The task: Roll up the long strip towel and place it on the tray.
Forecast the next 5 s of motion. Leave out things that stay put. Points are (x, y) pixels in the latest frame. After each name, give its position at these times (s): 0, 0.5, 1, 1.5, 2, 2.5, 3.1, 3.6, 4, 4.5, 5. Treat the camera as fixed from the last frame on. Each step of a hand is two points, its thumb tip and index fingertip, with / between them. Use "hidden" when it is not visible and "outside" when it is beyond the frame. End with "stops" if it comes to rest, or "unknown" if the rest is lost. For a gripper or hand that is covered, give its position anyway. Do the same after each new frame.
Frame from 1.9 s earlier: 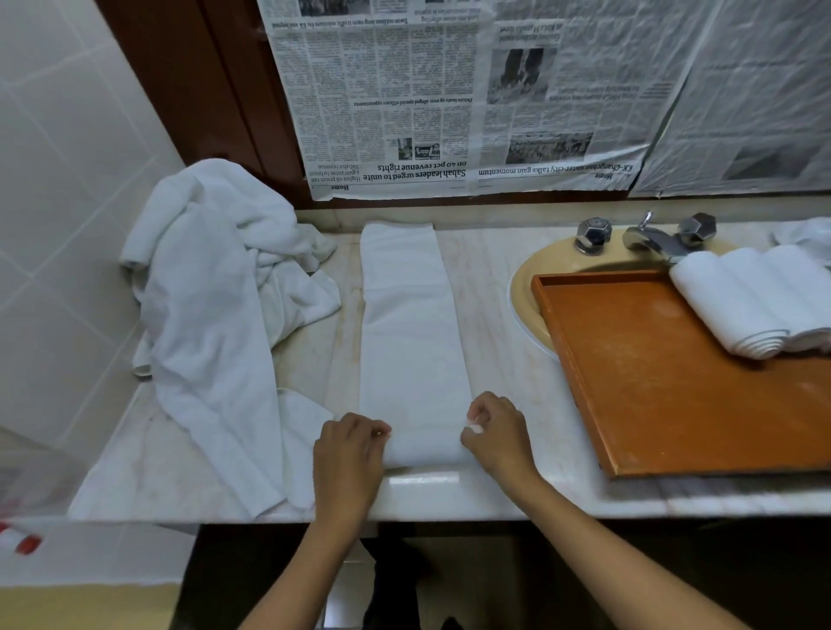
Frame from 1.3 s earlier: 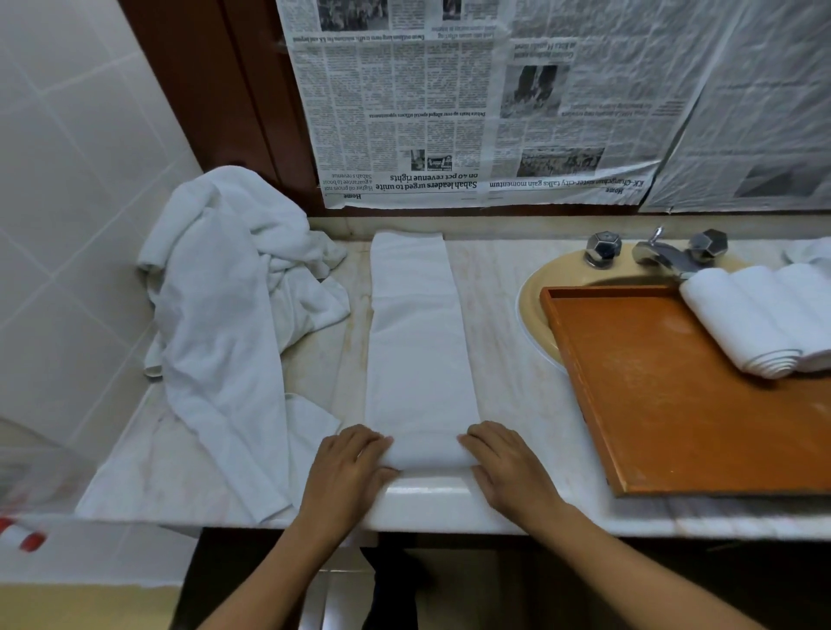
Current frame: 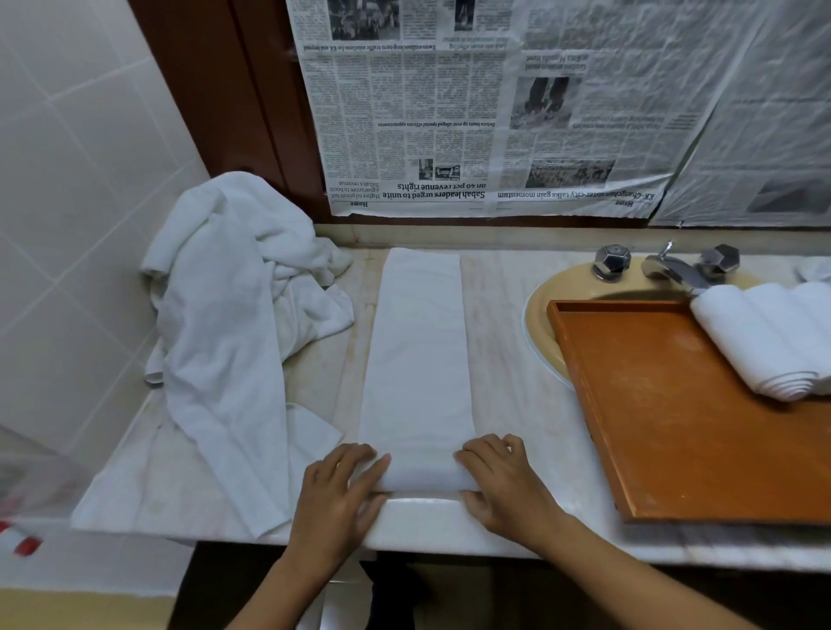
white hand towel: (419, 377) (420, 379) (420, 374) (423, 377) (423, 382) (423, 377) (423, 393) (420, 386) (425, 384) (427, 423) (425, 417)
left hand: (381, 494)/(384, 458) (375, 435)/(380, 432) (370, 460)/(378, 443) (379, 462)/(379, 432) (373, 432)/(384, 427) (388, 456)/(386, 426) (396, 427)/(399, 402) (384, 439)/(385, 424) (376, 448)/(393, 401) (392, 438)/(409, 401) (386, 459)/(392, 432)
right hand: (467, 492)/(459, 461) (460, 451)/(461, 449) (455, 472)/(455, 446) (450, 455)/(446, 430) (457, 432)/(460, 426) (451, 458)/(448, 423) (451, 431)/(448, 416) (437, 471)/(447, 431) (439, 463)/(449, 416) (436, 462)/(455, 453) (439, 480)/(445, 445)

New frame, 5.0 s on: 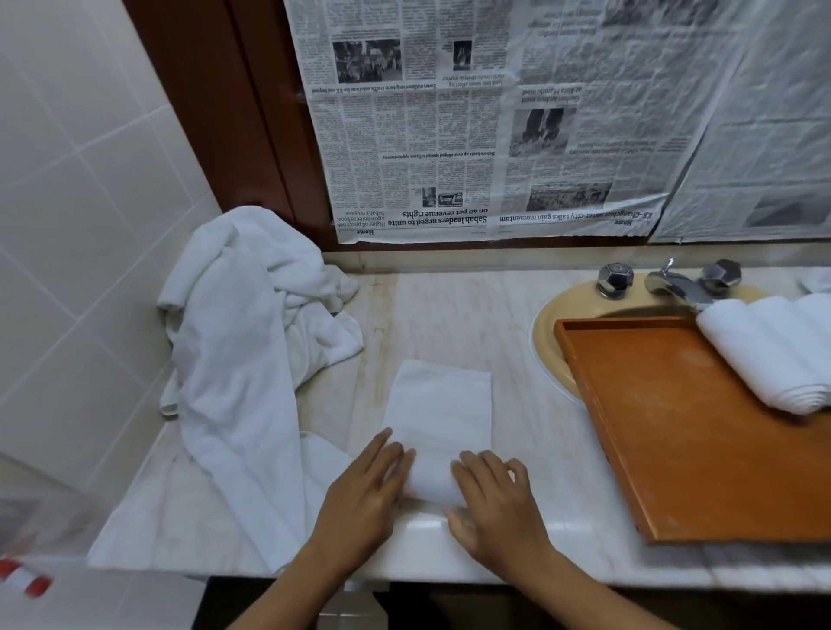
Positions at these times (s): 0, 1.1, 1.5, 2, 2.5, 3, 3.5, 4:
white hand towel: (439, 442) (442, 471) (441, 470) (443, 438) (437, 424) (433, 412) (433, 389) (549, 352)
left hand: (403, 486)/(407, 458) (414, 465)/(420, 464) (421, 511)/(417, 461) (428, 437)/(420, 407) (430, 478)/(416, 416) (437, 464)/(420, 395) (426, 387)/(419, 341) (582, 340)/(534, 322)
right hand: (456, 506)/(460, 470) (475, 468)/(470, 456) (470, 523)/(467, 461) (468, 448)/(462, 428) (463, 420)/(459, 408) (439, 445)/(451, 391) (429, 398)/(452, 377) (559, 354)/(578, 359)

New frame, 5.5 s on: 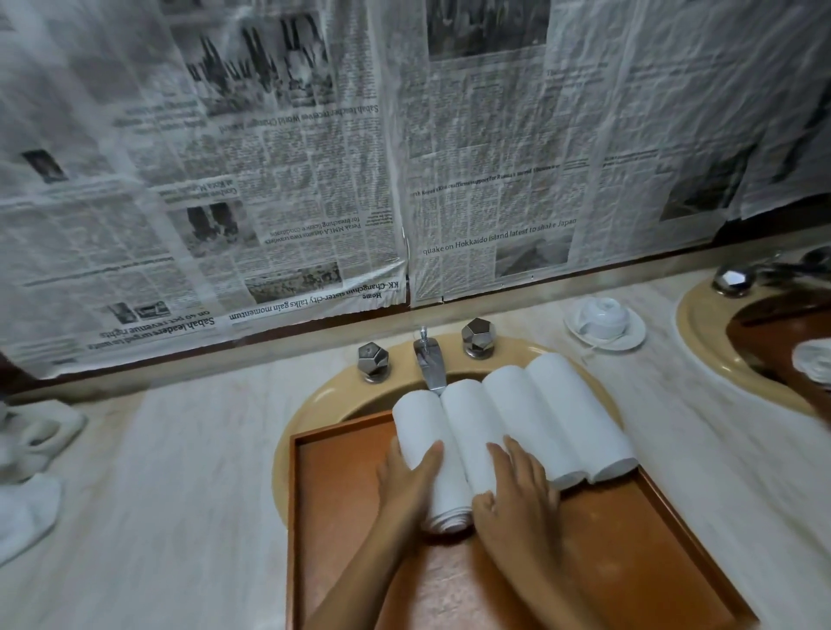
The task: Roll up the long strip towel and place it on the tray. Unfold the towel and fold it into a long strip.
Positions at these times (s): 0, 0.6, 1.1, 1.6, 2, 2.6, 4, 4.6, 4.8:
white hand towel: (431, 455) (444, 441) stops
white hand towel: outside outside outside outside outside (95, 499) (236, 541) (234, 529) (241, 535)
left hand: (444, 445)/(411, 434) outside/(27, 623) outside outside outside outside outside/(75, 619) (117, 462)/(126, 438) (127, 472)/(127, 450)
right hand: (484, 509)/(485, 468) (144, 586)/(136, 573) outside outside outside outside (233, 565)/(235, 564) (182, 445)/(208, 415) (185, 446)/(220, 415)

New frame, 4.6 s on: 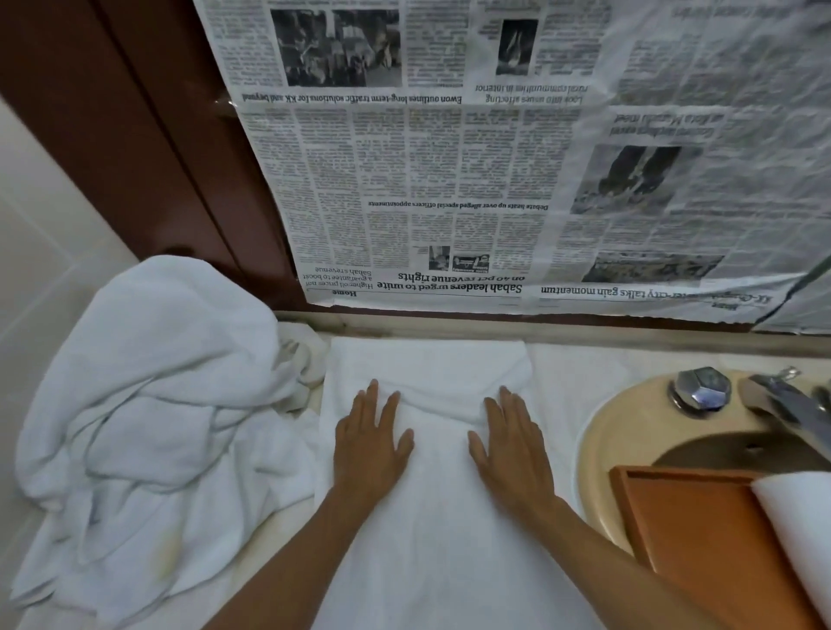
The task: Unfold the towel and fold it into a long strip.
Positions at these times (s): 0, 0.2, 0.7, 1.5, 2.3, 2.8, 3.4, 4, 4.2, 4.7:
white hand towel: (435, 500) (440, 498) (445, 541) (439, 501) (450, 492) (445, 505) (447, 496) (441, 550) (438, 548) (433, 545)
left hand: (408, 429)/(392, 394) (403, 437)/(387, 406) (412, 460)/(393, 432) (404, 437)/(375, 403) (433, 403)/(414, 370) (404, 525)/(390, 475) (424, 538)/(410, 489) (388, 599)/(375, 526) (378, 606)/(364, 526) outside
right hand: (474, 430)/(489, 397) (480, 433)/(496, 399) (481, 456)/(501, 436) (476, 450)/(504, 410) (477, 404)/(498, 373) (489, 525)/(507, 474) (484, 521)/(500, 471) (504, 584)/(514, 514) (511, 573)/(529, 524) outside/(558, 624)

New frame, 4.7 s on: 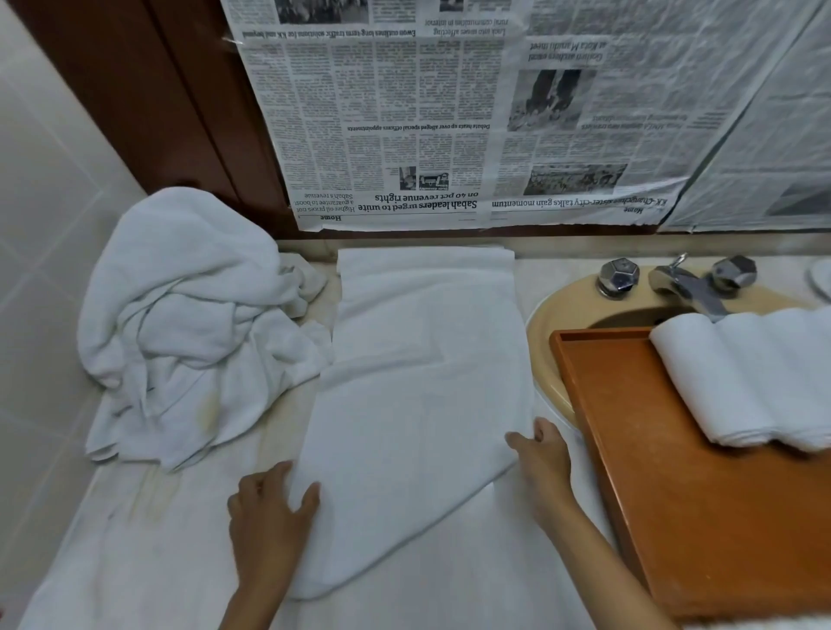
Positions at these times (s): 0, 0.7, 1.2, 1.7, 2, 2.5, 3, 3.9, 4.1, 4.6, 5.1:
white hand towel: (418, 400) (417, 401) (409, 403) (423, 406) (427, 429) (431, 434) (430, 394) (429, 362) (430, 362) (429, 377) (430, 367)
left hand: (316, 496)/(286, 472) (381, 438)/(371, 399) (380, 440)/(370, 402) (379, 437)/(369, 396) (381, 454)/(370, 417) (404, 513)/(387, 472) (416, 381)/(411, 359) (394, 322)/(380, 300) (394, 312)/(379, 290) (391, 374)/(374, 348) (390, 319)/(371, 303)
right hand: (508, 440)/(512, 435) (486, 451)/(508, 463) (465, 485)/(470, 447) (487, 434)/(482, 429) (524, 500)/(525, 521) (510, 499)/(533, 515) (442, 390)/(452, 354) (455, 307)/(489, 286) (455, 299)/(487, 279) (464, 370)/(491, 343) (457, 310)/(476, 286)

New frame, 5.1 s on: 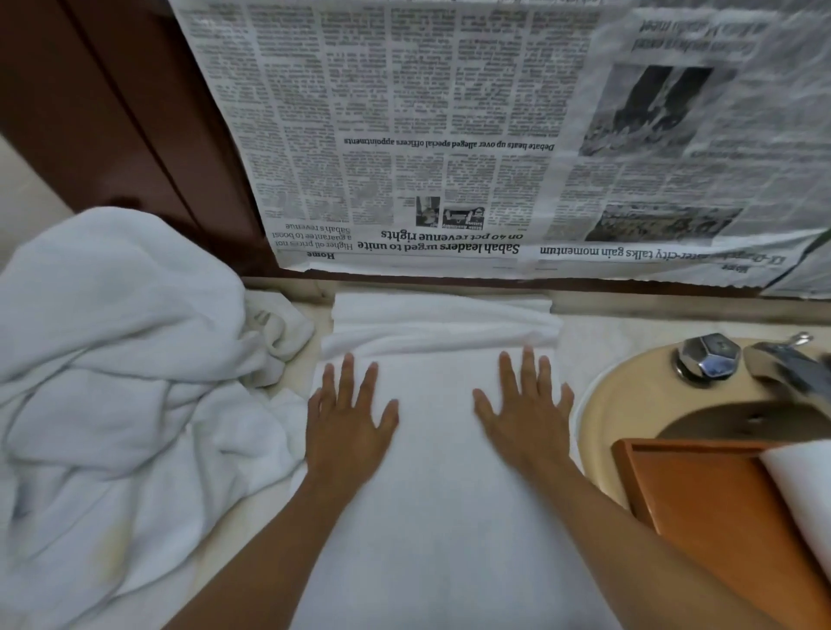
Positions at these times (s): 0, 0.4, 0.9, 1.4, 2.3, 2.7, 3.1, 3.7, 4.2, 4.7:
white hand towel: (441, 468) (441, 533) (433, 511) (434, 508) (435, 528) (434, 531) (438, 560) (425, 621) outside outside
left hand: (390, 400)/(368, 368) outside/(355, 560) (368, 551)/(345, 496) outside/(345, 607) outside outside outside outside outside unknown
right hand: (482, 389)/(509, 353) (510, 614)/(539, 547) (502, 545)/(531, 489) outside/(524, 593) outside outside outside outside outside outside

